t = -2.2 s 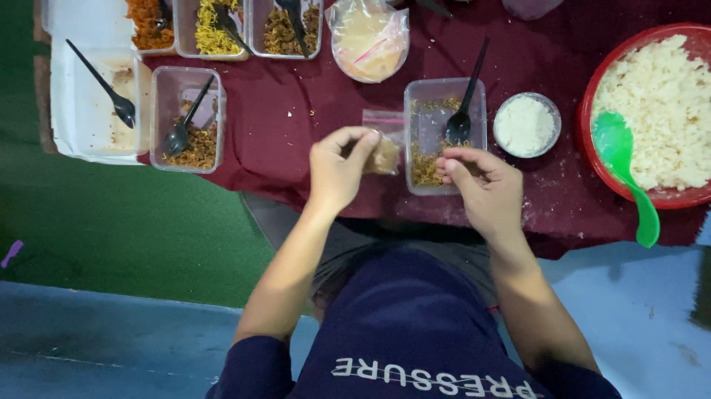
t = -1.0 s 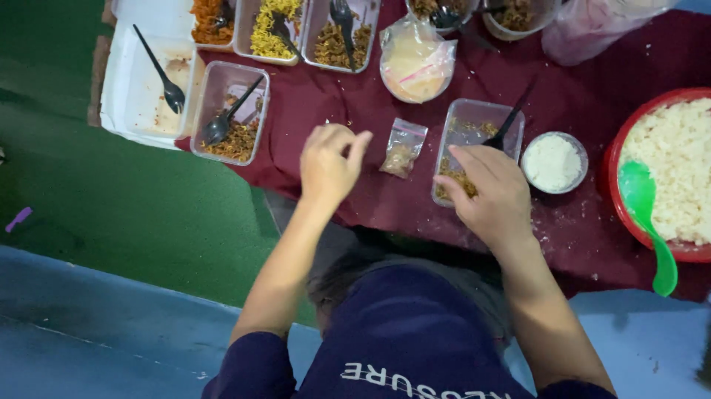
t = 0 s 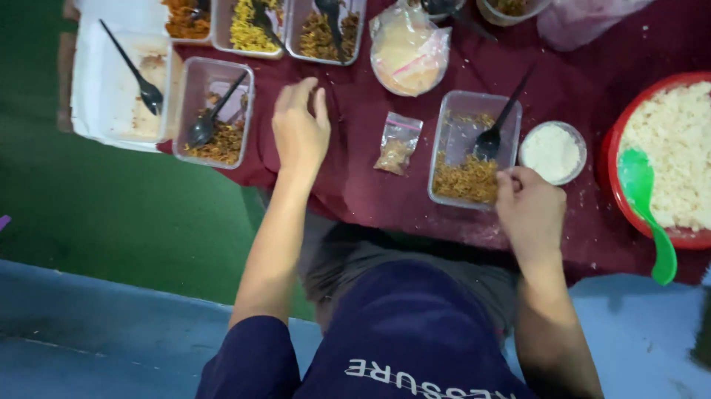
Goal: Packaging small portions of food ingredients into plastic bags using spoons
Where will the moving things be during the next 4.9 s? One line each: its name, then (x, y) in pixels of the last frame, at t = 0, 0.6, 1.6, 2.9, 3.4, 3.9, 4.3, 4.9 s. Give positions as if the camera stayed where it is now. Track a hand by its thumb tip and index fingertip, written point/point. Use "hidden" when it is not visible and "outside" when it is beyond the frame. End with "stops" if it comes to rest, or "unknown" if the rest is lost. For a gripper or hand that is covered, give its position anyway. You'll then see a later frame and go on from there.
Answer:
small zip bag of light brown crumbs: (398, 144) (398, 144) hidden (494, 185) (498, 176) stops
clear tub of golden-brown noodles with spoon: (474, 151) (346, 123) (308, 122) stops
clear tub of yellow noodles: (251, 20) (251, 20) outside (412, 169) (420, 163) stops
black plastic fork: (267, 23) (267, 23) (256, 18) (438, 210) (454, 206) (480, 216) stops
small zip bag for yellow noodles: hidden hidden hidden hidden hidden (396, 38) (410, 69) (431, 194)
left hand: (317, 92)/(315, 81) (265, 113)/(267, 106) (264, 46)/(261, 54) (417, 228)/(418, 223) (427, 217)/(421, 207) (392, 71)/(388, 84) (410, 95)/(408, 94) (447, 215)/(442, 208)
right hand: (503, 174)/(506, 175) (378, 149)/(380, 141) (349, 120)/(366, 78) (476, 209)/(492, 186) (446, 220)/(448, 210) (466, 179)/(478, 158) (443, 160)/(459, 135) (456, 205)/(455, 205)

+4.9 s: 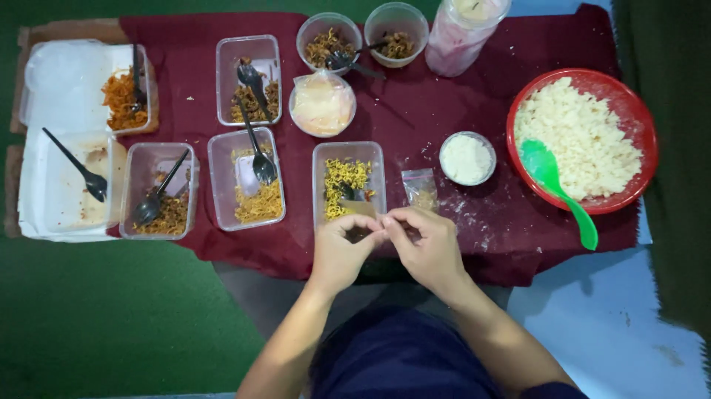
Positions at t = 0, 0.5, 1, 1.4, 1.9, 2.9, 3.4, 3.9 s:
black plastic fork: (353, 197) (353, 197) (353, 197) (353, 197) (353, 197) (351, 194) (371, 193) (375, 200)
small zip bag for yellow noodles: (363, 215) (388, 236) (370, 213) (382, 215) (341, 199) (314, 191) (326, 189) (323, 186)
left hand: (386, 231)/(379, 226) (374, 248)/(386, 244) (372, 211)/(372, 208) (376, 216)/(380, 214) (339, 210)/(345, 205) (308, 199)/(310, 194) (321, 198)/(322, 193) (320, 193)/(324, 188)
right hand: (384, 219)/(384, 219) (396, 234)/(400, 234) (388, 231)/(394, 224) (394, 207)/(396, 197) (383, 209)/(379, 199) (386, 196)/(379, 194) (406, 185)/(398, 186) (408, 189)/(398, 189)

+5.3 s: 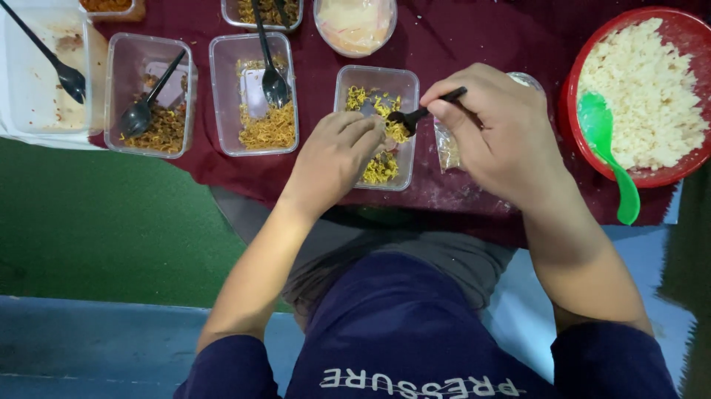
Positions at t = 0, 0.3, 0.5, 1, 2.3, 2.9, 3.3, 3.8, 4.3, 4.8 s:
black plastic fork: (424, 111) (426, 108) (421, 115) (407, 139) (403, 134) (462, 112) (426, 113) (420, 120) (416, 128) (423, 128)
small zip bag for yellow noodles: (384, 133) (381, 132) (382, 134) (375, 136) (347, 115) (366, 120) stops
left hand: (377, 141)/(383, 127) (386, 148)/(377, 133) (387, 146)/(381, 130) (380, 143)/(373, 138) (345, 123)/(345, 119) (365, 127)/(363, 123) (372, 132)/(368, 125) stops
right hand: (431, 98)/(424, 104) (437, 93)/(429, 100) (434, 106)/(426, 107) (411, 151)/(405, 138) (424, 126)/(412, 125) (500, 101)/(484, 101) (445, 118)/(430, 113) (436, 119)/(424, 118) (427, 134)/(417, 130) (442, 128)/(428, 127)

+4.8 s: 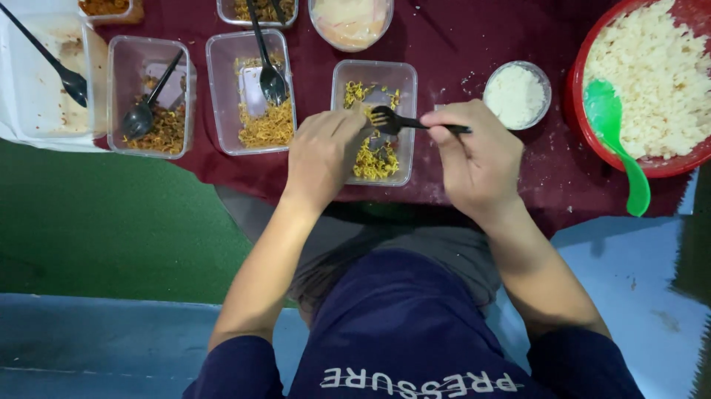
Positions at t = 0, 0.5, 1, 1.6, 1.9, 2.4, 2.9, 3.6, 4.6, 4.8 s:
black plastic fork: (417, 123) (446, 120) (457, 136) (428, 136) (404, 134) (433, 129) (421, 131) (438, 126) (453, 111) (432, 112)
small zip bag for yellow noodles: (362, 117) (360, 124) (371, 129) (351, 118) (348, 113) (348, 109) (365, 125) (354, 103) (363, 114) (365, 117)
left hand: (370, 128)/(364, 123) (350, 114)/(348, 118) (370, 135)/(364, 139) (355, 129)/(352, 127) (346, 126)/(346, 124) (344, 122)/(345, 120) (369, 135)/(362, 129) (352, 115)/(350, 113) (356, 123)/(359, 121) (361, 127)/(365, 121)
right hand: (436, 123)/(422, 122) (471, 114)/(456, 116) (489, 149)/(469, 143) (443, 125)/(433, 129) (425, 128)/(414, 127) (473, 119)/(461, 119) (427, 136)/(418, 129) (456, 114)/(443, 119) (493, 103)/(476, 102) (454, 114)/(441, 111)

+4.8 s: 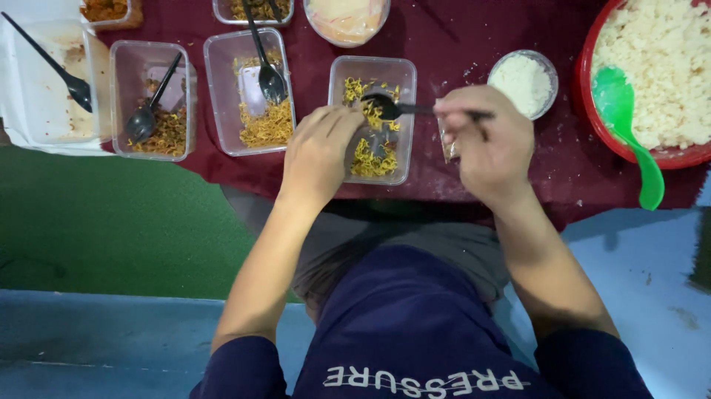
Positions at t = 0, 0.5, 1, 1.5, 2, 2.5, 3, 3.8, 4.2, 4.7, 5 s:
clear tub of yellow noodles: (372, 120) (372, 120) (372, 120) (372, 120) (372, 120) (372, 120) (372, 120) (373, 119) (361, 117) outside outside
black plastic fork: (423, 110) (417, 111) (422, 111) (407, 143) (387, 155) (387, 155) (387, 155) (399, 151) (383, 164) (216, 17) (216, 8)
small zip bag for yellow noodles: (362, 114) (361, 114) (361, 114) (348, 92) (423, 176) (425, 195) (412, 207) (460, 166) (495, 156) (451, 142) (430, 138)
left hand: (359, 125)/(362, 119) (364, 129)/(360, 123) (360, 124)/(359, 125) (334, 98)/(332, 101) (423, 172)/(427, 169) (424, 189)/(427, 190) (410, 202)/(409, 203) (346, 142)/(333, 134) (314, 135)/(319, 148) (119, 3)/(137, 29) outside/(146, 14)
right hand: (449, 109)/(437, 107) (438, 114)/(429, 108) (445, 110)/(434, 108) (414, 145)/(425, 134) (426, 169)/(428, 161) (428, 193)/(428, 187) (416, 203)/(420, 205) (482, 158)/(484, 154) (524, 142)/(518, 144) (476, 127)/(477, 121) (451, 123)/(449, 119)

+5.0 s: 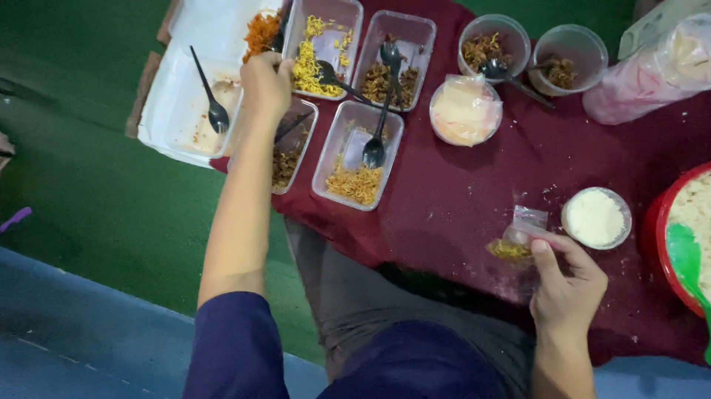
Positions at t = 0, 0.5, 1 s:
small zip bag for yellow noodles: (514, 245) (479, 251) (485, 289)
left hand: (288, 59)/(291, 77) (413, 184)/(407, 161) (485, 280)/(486, 282)
right hand: (538, 239)/(536, 235) (492, 247)/(491, 247) (495, 280)/(496, 279)

